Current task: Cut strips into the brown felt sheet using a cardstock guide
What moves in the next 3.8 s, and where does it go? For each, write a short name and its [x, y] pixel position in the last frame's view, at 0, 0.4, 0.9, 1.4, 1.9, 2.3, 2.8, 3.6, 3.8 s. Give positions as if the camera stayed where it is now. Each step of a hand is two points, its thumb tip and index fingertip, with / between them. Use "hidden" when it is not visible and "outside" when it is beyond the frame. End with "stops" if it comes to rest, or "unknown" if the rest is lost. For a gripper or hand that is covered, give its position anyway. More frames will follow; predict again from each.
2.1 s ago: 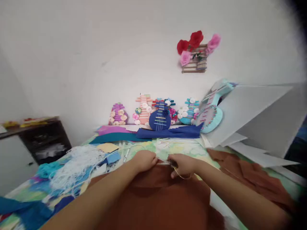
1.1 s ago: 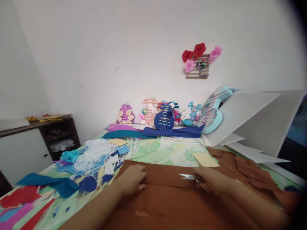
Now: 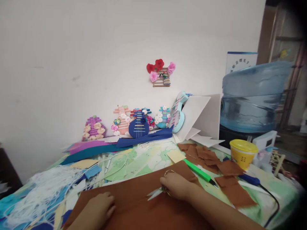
large brown felt sheet: [141, 204] [145, 225] [147, 225] [146, 209] [149, 201] [148, 190] [144, 202] [148, 224] [152, 224]
gold-handled scissors: [163, 189] [164, 188] [153, 188] [153, 191] [157, 173] [153, 151] [153, 169] [181, 195] hidden
left hand: [112, 205]/[113, 210] [127, 205]/[126, 212] [142, 198]/[141, 196] [143, 197]/[140, 204] [137, 187]/[137, 189] [109, 176]/[114, 177] [124, 169]/[123, 166] outside outside
right hand: [166, 188]/[165, 188] [168, 189]/[166, 190] [156, 194]/[155, 187] [155, 196]/[155, 189] [159, 175]/[158, 175] [155, 159]/[153, 155] [155, 170]/[156, 169] [181, 208]/[174, 186] unknown

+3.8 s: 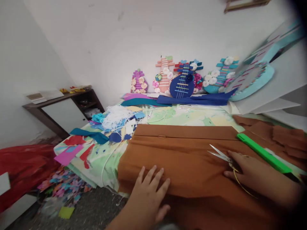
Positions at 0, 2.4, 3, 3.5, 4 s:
large brown felt sheet: [187, 169] [177, 148] [179, 152] [180, 150] [178, 155]
gold-handled scissors: hidden [191, 118] [186, 123] [194, 139] hidden

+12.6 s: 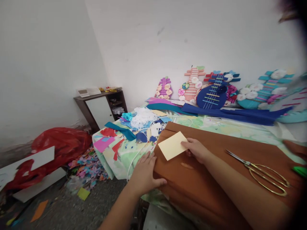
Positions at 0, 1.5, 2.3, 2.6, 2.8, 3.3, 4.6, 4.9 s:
pale yellow cardstock rectangle: [173, 146] [164, 161] stops
left hand: [165, 183]/[156, 157] [160, 179]/[155, 162] [160, 179]/[156, 164] stops
right hand: [180, 144]/[182, 146] [162, 164]/[162, 150] [161, 170]/[161, 158] [161, 171]/[162, 160] stops

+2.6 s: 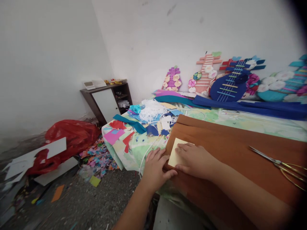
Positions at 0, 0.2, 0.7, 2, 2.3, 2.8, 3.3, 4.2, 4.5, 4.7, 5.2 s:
pale yellow cardstock rectangle: [179, 153] [179, 153] [180, 154] [179, 155] [181, 154] [180, 154] [180, 154] [186, 157] stops
green utility knife: outside outside outside outside outside outside outside outside outside [293, 150] [241, 132]
left hand: [175, 173]/[170, 158] [175, 173]/[170, 158] [174, 172]/[171, 159] [174, 171]/[171, 159] [173, 171]/[171, 159] [173, 170]/[171, 159] [166, 164]/[171, 159] [183, 160]/[177, 165] [182, 158]/[177, 164] [181, 159]/[178, 161] [182, 169]/[182, 164]

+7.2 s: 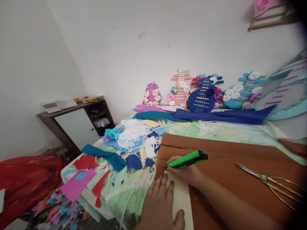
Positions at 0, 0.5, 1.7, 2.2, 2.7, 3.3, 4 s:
right hand: [167, 168]/[167, 165] [168, 168]/[169, 165] [170, 169]/[171, 165] [172, 170]/[173, 168] [174, 171]/[174, 169] [175, 173]/[175, 170] [176, 173]/[177, 169]

